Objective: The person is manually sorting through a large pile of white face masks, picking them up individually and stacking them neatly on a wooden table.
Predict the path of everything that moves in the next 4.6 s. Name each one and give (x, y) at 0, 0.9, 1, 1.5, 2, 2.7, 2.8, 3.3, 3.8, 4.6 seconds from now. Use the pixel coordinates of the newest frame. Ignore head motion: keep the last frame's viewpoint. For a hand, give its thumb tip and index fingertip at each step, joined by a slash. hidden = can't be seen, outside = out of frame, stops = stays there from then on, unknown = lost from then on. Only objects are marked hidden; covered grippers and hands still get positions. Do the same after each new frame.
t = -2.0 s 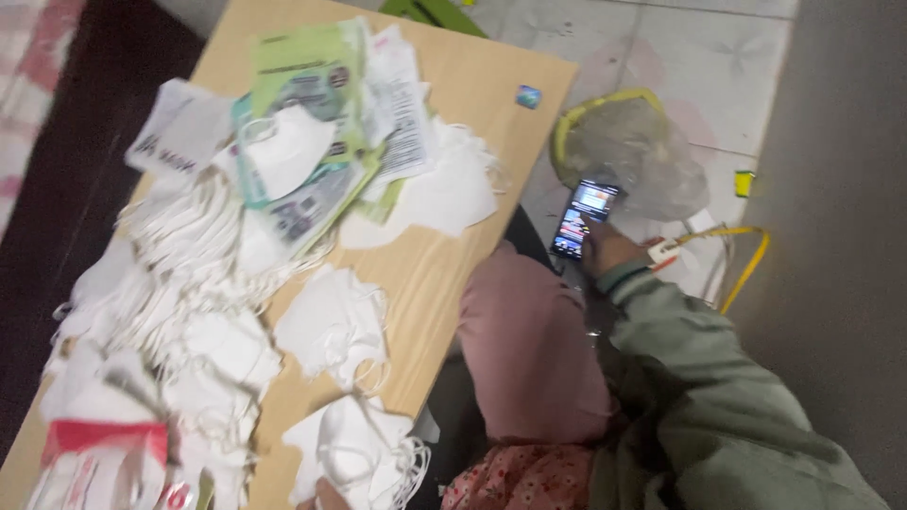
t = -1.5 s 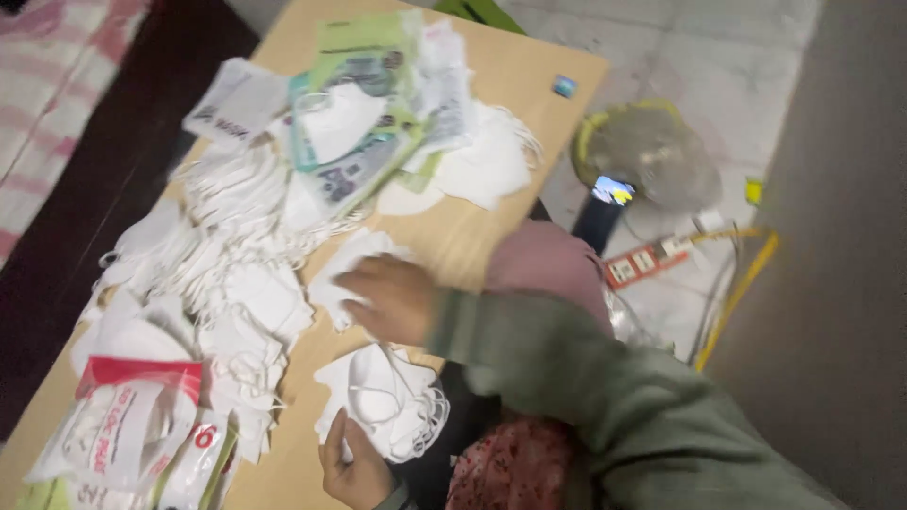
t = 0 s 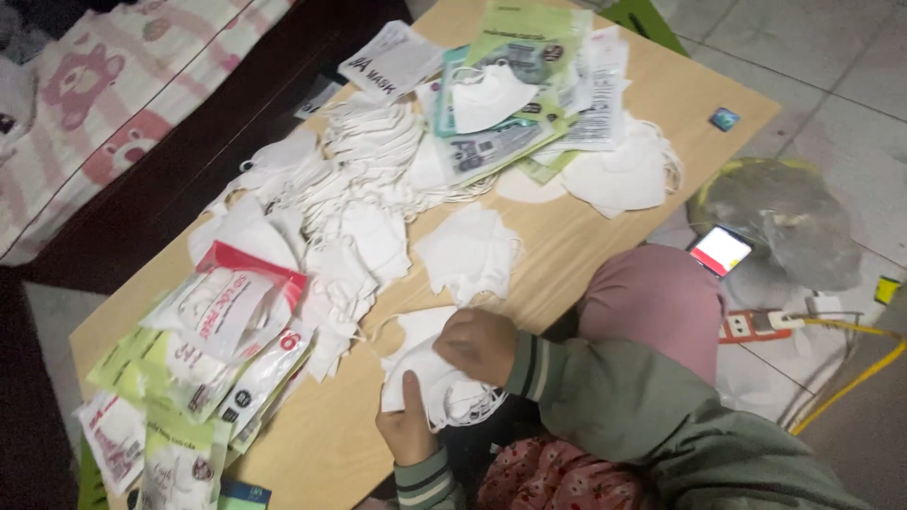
stack of white face masks: (437, 368) (432, 377) (436, 383) (441, 379) (441, 379) (448, 404) (444, 391) (436, 360) (436, 365) (421, 375)
white face mask: (468, 248) (416, 289) (411, 342) (376, 380) (353, 399) hidden hidden hidden hidden hidden
left hand: (407, 376)/(410, 371) (395, 389)/(382, 378) (380, 399)/(381, 376) (354, 413)/(353, 397) (337, 427)/(326, 415) (435, 406)/(383, 378) (424, 402)/(361, 384) (406, 370)/(398, 358) (401, 373)/(395, 361) (398, 378)/(355, 373)
right hand: (439, 342)/(438, 347) (462, 294)/(451, 282) (454, 328)/(441, 320) (446, 335)/(444, 301) (445, 306)/(440, 305) (432, 361)/(418, 346) (451, 303)/(438, 292) (468, 270)/(458, 265) (468, 271)/(456, 268) (431, 306)/(419, 299)

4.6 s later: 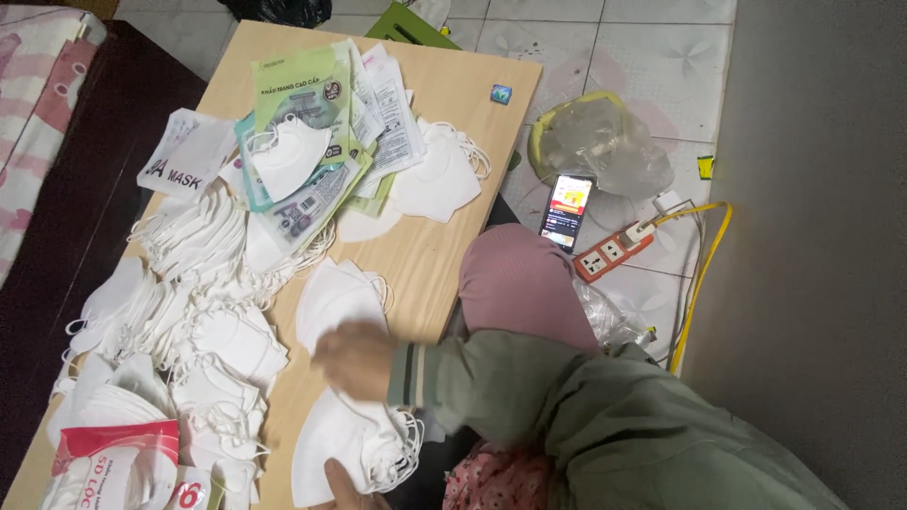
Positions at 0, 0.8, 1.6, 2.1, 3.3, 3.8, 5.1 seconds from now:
stack of white face masks: (351, 446) (356, 434) (346, 455) (344, 453) (342, 473) (312, 492) (320, 480)
left hand: (331, 460)/(285, 476) (335, 455)/(323, 449) (333, 460)/(330, 456) (338, 466)/(323, 458) (326, 488)/(317, 470) outside (313, 490)/(301, 476)
right hand: (332, 372)/(319, 370) (371, 325)/(352, 318) (349, 417)/(328, 429) (362, 328)/(356, 318) (341, 438)/(373, 434) (372, 326)/(375, 328) (339, 417)/(347, 414)

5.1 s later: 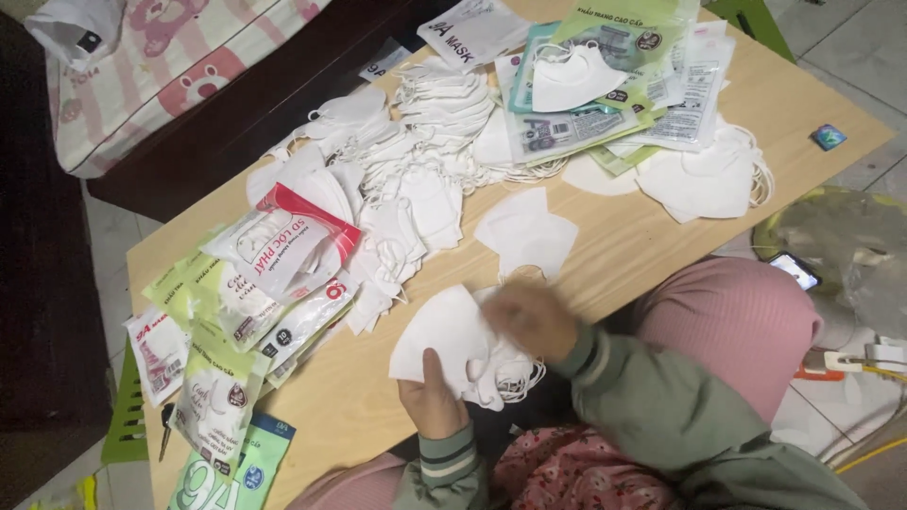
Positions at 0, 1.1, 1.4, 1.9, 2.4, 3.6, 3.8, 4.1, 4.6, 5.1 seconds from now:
stack of white face masks: (461, 347) (472, 346) (465, 352) (473, 364) (352, 374) (541, 220) stops
white face mask: hidden (509, 217) (508, 218) (467, 302) hidden hidden hidden hidden hidden hidden
white face mask: hidden hidden hidden hidden hidden (492, 263) (459, 322) (466, 333) (471, 333) hidden
white face mask: hidden hidden hidden hidden hidden hidden (505, 267) (497, 270) (505, 255) (469, 334)
left hand: (428, 352)/(417, 335) (442, 349)/(440, 329) (439, 351)/(401, 333) (438, 355)/(436, 333) (339, 391)/(338, 368) (435, 346)/(436, 329) (436, 347)/(429, 333) (431, 348)/(435, 353) (438, 346)/(423, 331) (437, 346)/(438, 337)
right hand: (491, 312)/(489, 316) (500, 253)/(505, 236) (506, 248)/(510, 238) (486, 301)/(488, 303) (477, 404)/(460, 365) (509, 271)/(530, 296) (472, 331)/(482, 328) (505, 277)/(526, 271) (539, 250)/(536, 245) (495, 293)/(491, 273)

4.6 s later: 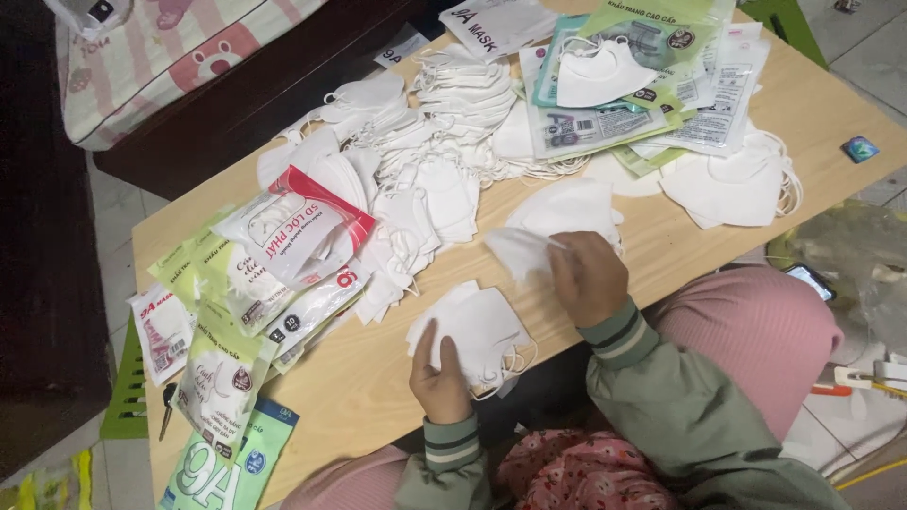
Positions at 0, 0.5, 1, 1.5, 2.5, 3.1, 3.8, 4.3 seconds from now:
white face mask: (519, 252) (476, 329) (474, 331) hidden hidden hidden hidden hidden
white face mask: hidden (559, 219) (554, 225) (479, 305) (474, 318) hidden hidden hidden
white face mask: hidden hidden hidden hidden (514, 234) (471, 312) (476, 320) hidden
white face mask: hidden hidden hidden hidden hidden (560, 219) (532, 219) (462, 322)
left hand: (444, 340)/(430, 324) (443, 340)/(445, 331) (446, 341)/(439, 326) (424, 353)/(435, 329) (440, 341)/(437, 334) (439, 337)/(440, 333) (445, 338)/(410, 321) (437, 337)/(435, 329)
right hand: (555, 249)/(552, 243) (507, 290)/(503, 270) (568, 250)/(566, 248) (502, 319)/(500, 327) (528, 254)/(525, 245) (485, 337)/(480, 324) (542, 250)/(539, 247) (491, 314)/(487, 312)

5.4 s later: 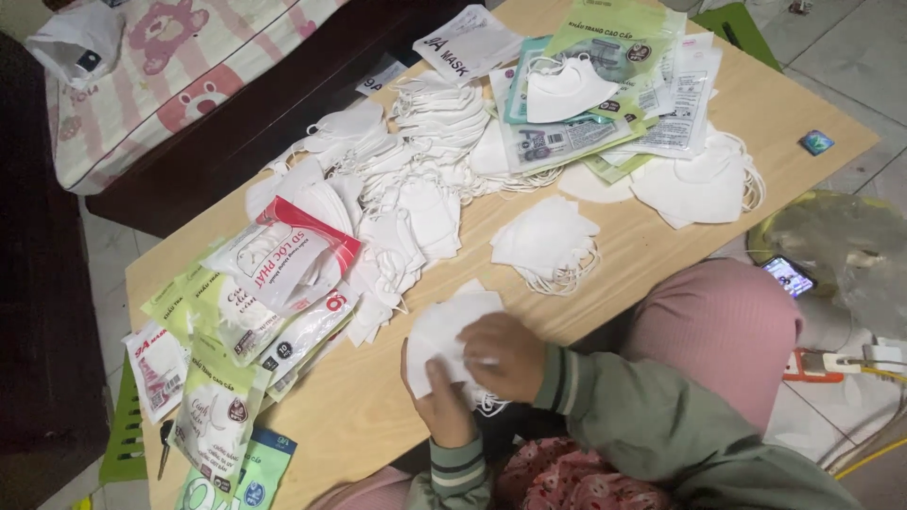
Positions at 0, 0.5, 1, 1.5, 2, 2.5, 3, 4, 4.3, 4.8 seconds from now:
white face mask: hidden hidden hidden hidden (538, 248) (528, 247) (487, 279) (474, 326) (476, 336) (462, 348)
left hand: (435, 360)/(408, 344) (444, 351)/(436, 344) (445, 351)/(439, 342) (447, 351)/(440, 343) (446, 353)/(433, 336) (448, 352)/(437, 339) (449, 354)/(440, 340) (457, 352)/(432, 336) (452, 360)/(434, 340) (469, 361)/(443, 337)
right hand: (469, 359)/(471, 361) (532, 273)/(533, 254) (533, 261)/(531, 254) (531, 267)/(528, 267) (466, 351)/(473, 350) (537, 264)/(533, 259) (503, 290)/(499, 282) (493, 315)/(487, 299) (494, 317)/(484, 298) (476, 341)/(466, 317)

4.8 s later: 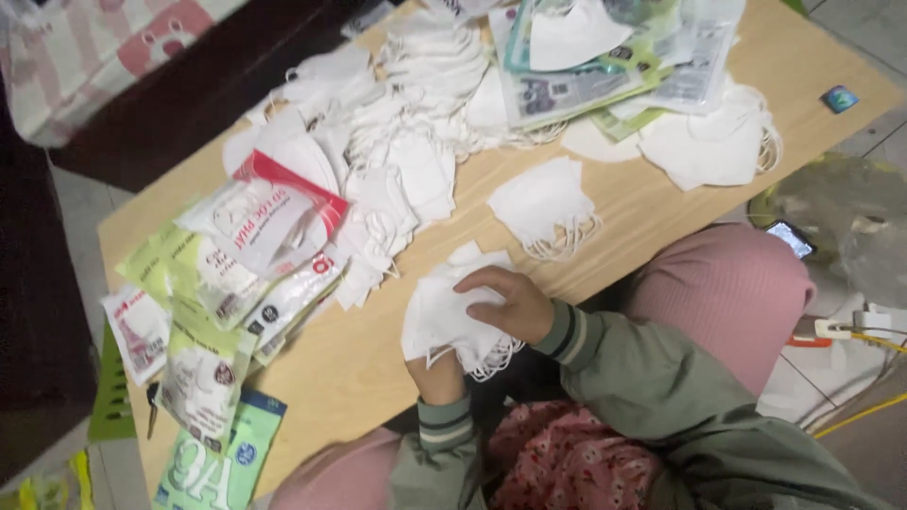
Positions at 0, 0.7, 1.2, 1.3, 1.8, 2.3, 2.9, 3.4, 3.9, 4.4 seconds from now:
white face mask: hidden (542, 196) (534, 198) (534, 196) (498, 233) (468, 304) (465, 305) hidden hidden hidden
white face mask: hidden hidden hidden hidden hidden (537, 198) (515, 209) (465, 298) (461, 301) hidden
white face mask: hidden hidden hidden hidden hidden hidden hidden (533, 201) (529, 198) (459, 287)
left hand: (461, 324)/(434, 300) (463, 334)/(435, 302) (448, 324)/(376, 325) (443, 328)/(367, 335) (439, 327)/(433, 313) (436, 325)/(432, 312) (440, 324)/(437, 312) (436, 324)/(431, 309) (439, 323)/(435, 309) (423, 332)/(436, 314)
right hand: (468, 304)/(459, 280) (475, 300)/(465, 277) (530, 233)/(535, 212) (536, 234)/(538, 218) (508, 259)/(506, 254) (507, 251)/(517, 254) (528, 234)/(520, 228) (486, 273)/(482, 263) (527, 233)/(524, 236) (484, 305)/(480, 313)

